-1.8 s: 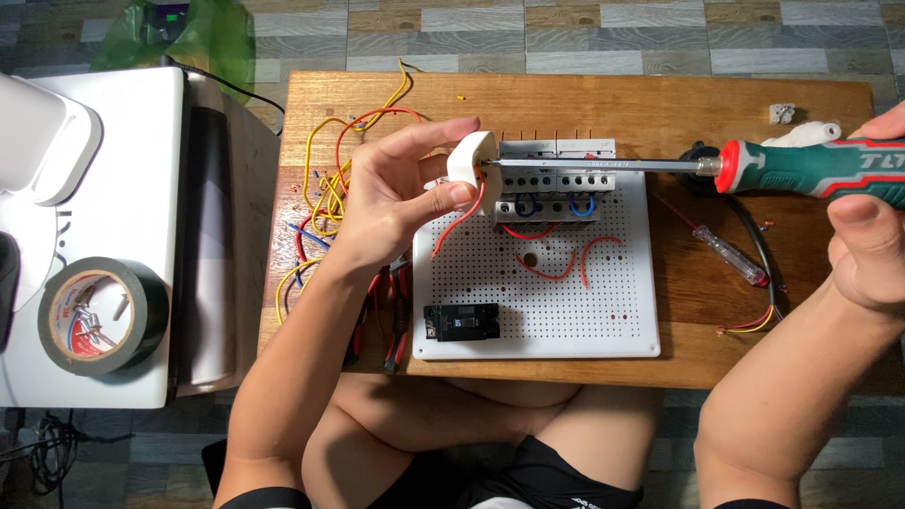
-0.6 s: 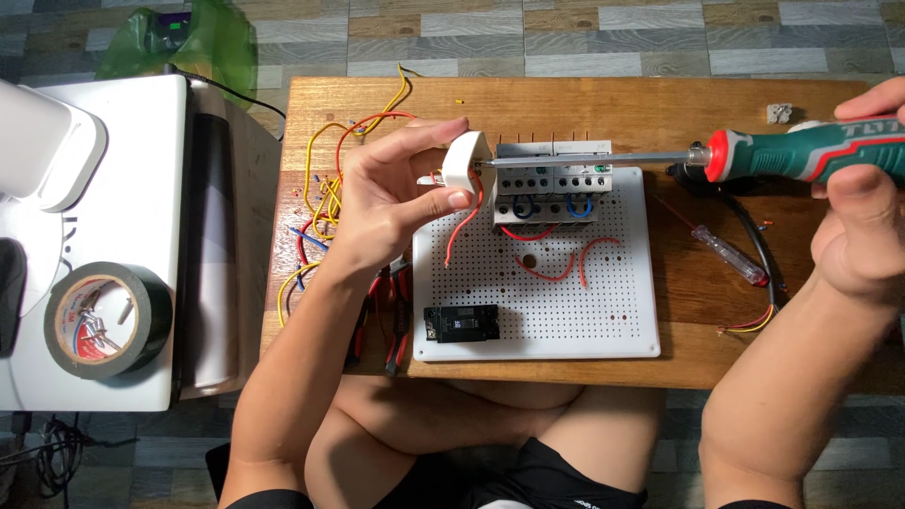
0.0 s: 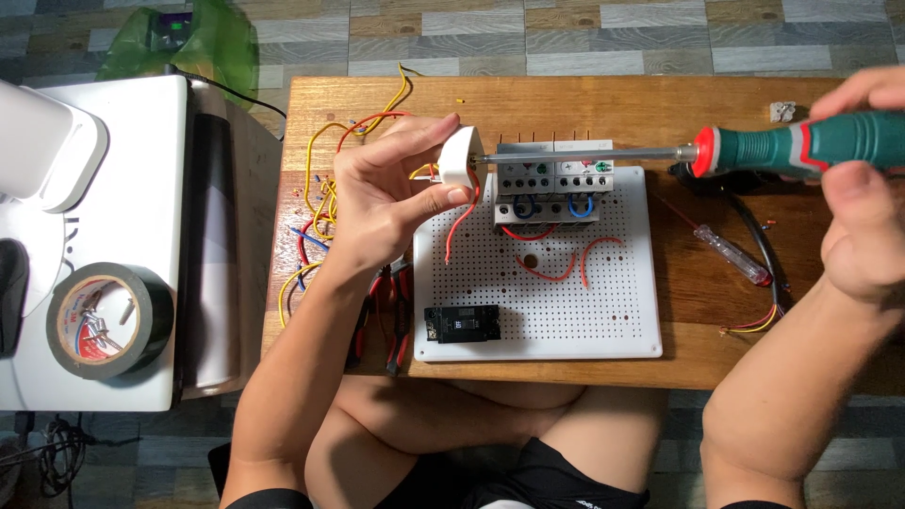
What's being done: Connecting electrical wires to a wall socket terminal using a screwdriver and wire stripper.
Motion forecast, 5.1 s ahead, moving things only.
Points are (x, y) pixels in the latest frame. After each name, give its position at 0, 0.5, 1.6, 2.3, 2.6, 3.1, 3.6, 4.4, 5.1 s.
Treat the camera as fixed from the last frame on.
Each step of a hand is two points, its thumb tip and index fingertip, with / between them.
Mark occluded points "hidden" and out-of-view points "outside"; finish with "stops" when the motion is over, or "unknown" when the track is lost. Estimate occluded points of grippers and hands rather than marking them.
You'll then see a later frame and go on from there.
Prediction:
green and red screwdriver: (717, 151) (716, 155) (705, 145) (708, 147) (709, 147) (794, 131) (684, 258) (663, 254) (645, 239)
white socket with red lead: (460, 160) (471, 163) (457, 161) (464, 166) (463, 166) (448, 172) (460, 191) (555, 287) (537, 284)
left hand: (468, 201)/(454, 123) (481, 200)/(469, 129) (468, 194)/(451, 124) (478, 201)/(462, 135) (477, 199)/(460, 134) (459, 197)/(447, 130) (483, 217)/(477, 184) (550, 320)/(546, 314) (335, 196)/(322, 190)
right hand: (840, 168)/(869, 96) (853, 121)/(835, 118) (824, 148)/(843, 96) (835, 134)/(843, 100) (837, 133)/(844, 102) outside (706, 300)/(750, 300) (647, 299)/(691, 289) (671, 300)/(698, 280)

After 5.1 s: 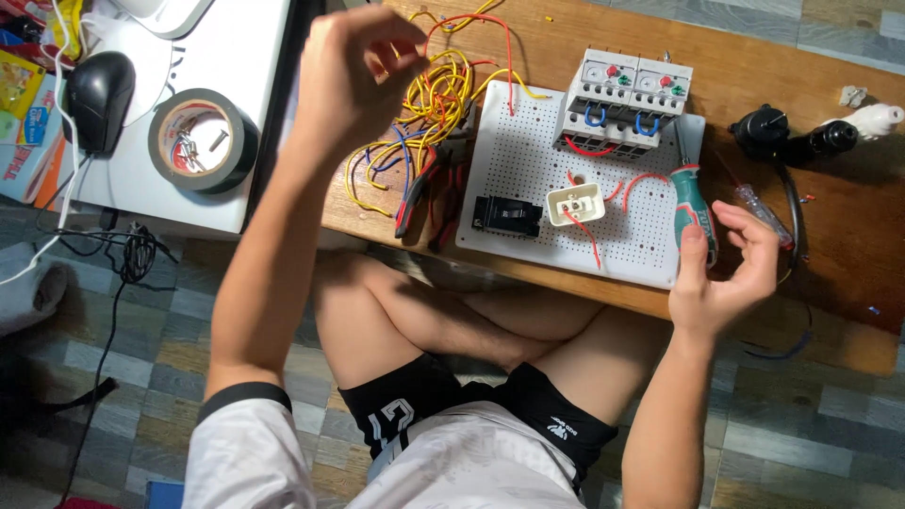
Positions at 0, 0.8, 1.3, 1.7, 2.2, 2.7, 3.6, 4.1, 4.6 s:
short red wire: hidden hidden hidden hidden (358, 105) (333, 86) (365, 90) (390, 92) (396, 92)
left hand: (426, 59)/(420, 47) (361, 73)/(349, 86) (366, 98)/(367, 93) (355, 80)/(355, 80) (354, 108)/(351, 94) (323, 101)/(338, 90) (365, 91)/(359, 73) (388, 99)/(379, 81) (392, 94)/(385, 78)
right hand: (691, 229)/(720, 215) (702, 221)/(722, 214) (702, 218)/(721, 212) (702, 219)/(720, 212) (700, 220)/(718, 213) (701, 216)/(718, 210) (706, 218)/(723, 212) (707, 220)/(725, 214) (709, 225)/(727, 215)

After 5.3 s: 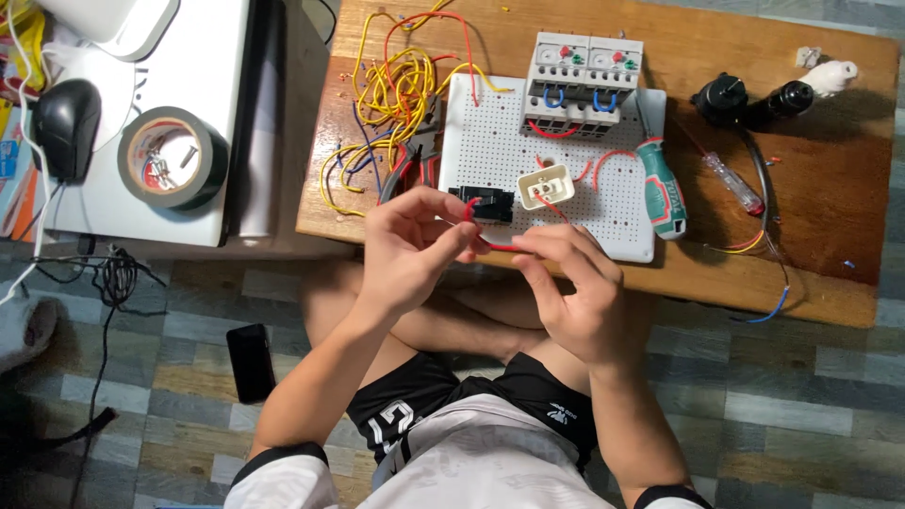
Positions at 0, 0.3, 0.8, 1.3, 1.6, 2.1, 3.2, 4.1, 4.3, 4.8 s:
short red wire: (479, 238) (484, 252) (479, 264) (475, 260) (472, 260) (474, 265) (482, 315) (454, 270) (472, 227) (516, 213)
left hand: (475, 228)/(468, 210) (479, 236)/(477, 223) (505, 279)/(503, 283) (495, 270)/(492, 281) (500, 273)/(495, 284) (500, 282)/(494, 289) (485, 306)/(501, 307) (468, 269)/(472, 272) (467, 225)/(478, 229) (521, 212)/(527, 212)
right hand: (514, 249)/(509, 237) (516, 257)/(510, 259) (521, 273)/(514, 275) (519, 283)/(520, 270) (511, 277)/(513, 270) (512, 284)/(508, 288) (512, 292)/(503, 295) (585, 256)/(570, 267) (570, 233)/(568, 240) (542, 221)/(551, 208)

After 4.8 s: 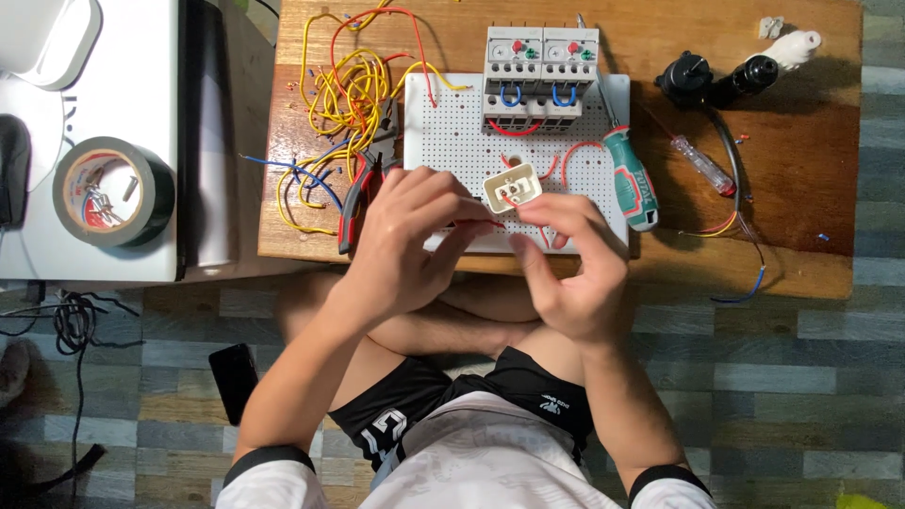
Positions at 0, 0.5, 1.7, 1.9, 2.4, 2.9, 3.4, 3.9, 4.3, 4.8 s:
green and red screwdriver: (617, 140) (617, 140) (617, 140) (617, 140) (715, 160) (674, 236) (690, 239) outside (718, 69) (717, 140)
white socket with red lead: (512, 188) (512, 188) (512, 188) (512, 188) (514, 184) (526, 189) (512, 193) (459, 69) (470, 83) (482, 120)
short red wire: (481, 223) (495, 246) (451, 202) (474, 190) (487, 179) (507, 183) (513, 170) (411, 28) (409, 47) (427, 70)
left hand: (486, 221)/(492, 221) (498, 246)/(501, 249) (470, 202)/(464, 205) (466, 190)/(466, 215) (523, 222)/(479, 175) (496, 200)/(494, 195) (520, 220)/(506, 175) (455, 98)/(460, 27) (465, 110)/(409, 66) (470, 136)/(427, 80)
right hand: (510, 229)/(518, 215) (514, 237)/(509, 241) (590, 194)/(602, 176) (605, 186)/(652, 151) (721, 204)/(766, 183) (746, 269)/(851, 246) (793, 283)/(896, 244) outside outside/(889, 3) (850, 179)/(798, 143)

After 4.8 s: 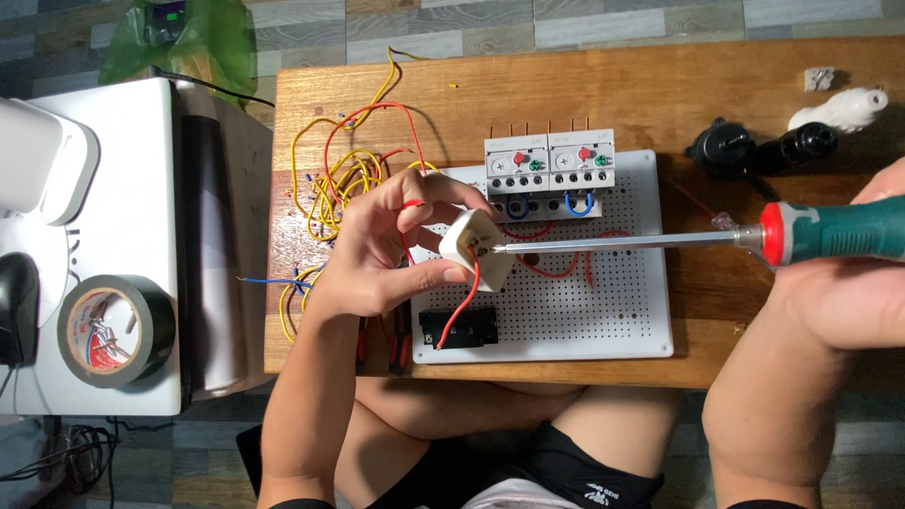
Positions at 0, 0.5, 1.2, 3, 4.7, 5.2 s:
green and red screwdriver: (778, 233) (754, 236) (745, 237) (712, 203) hidden hidden
right hand: outside/(894, 232) outside/(862, 241) outside/(843, 238) outside/(845, 161) unknown

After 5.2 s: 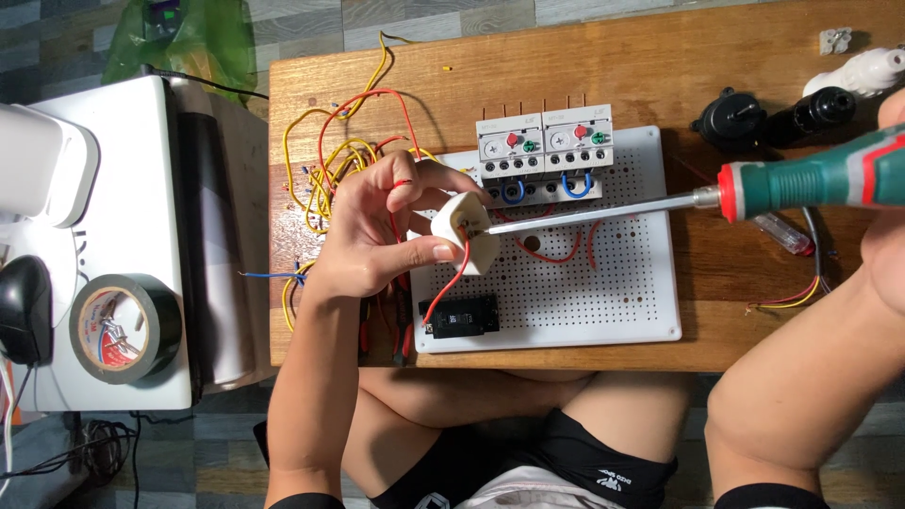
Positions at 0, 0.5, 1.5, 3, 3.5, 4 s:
green and red screwdriver: hidden (734, 169) (730, 188) (701, 178) (761, 189) (645, 329)
white socket with red lead: (465, 233) (433, 205) (438, 229) (441, 220) (427, 223) (425, 243)
short red wire: (393, 195) (361, 271) (353, 226) (366, 193) (351, 197) (346, 217)
left hand: (451, 260)/(391, 209) (430, 247)/(361, 267) (436, 271)/(356, 244) (428, 233)/(365, 217) (410, 239)/(347, 219) (408, 273)/(347, 240)

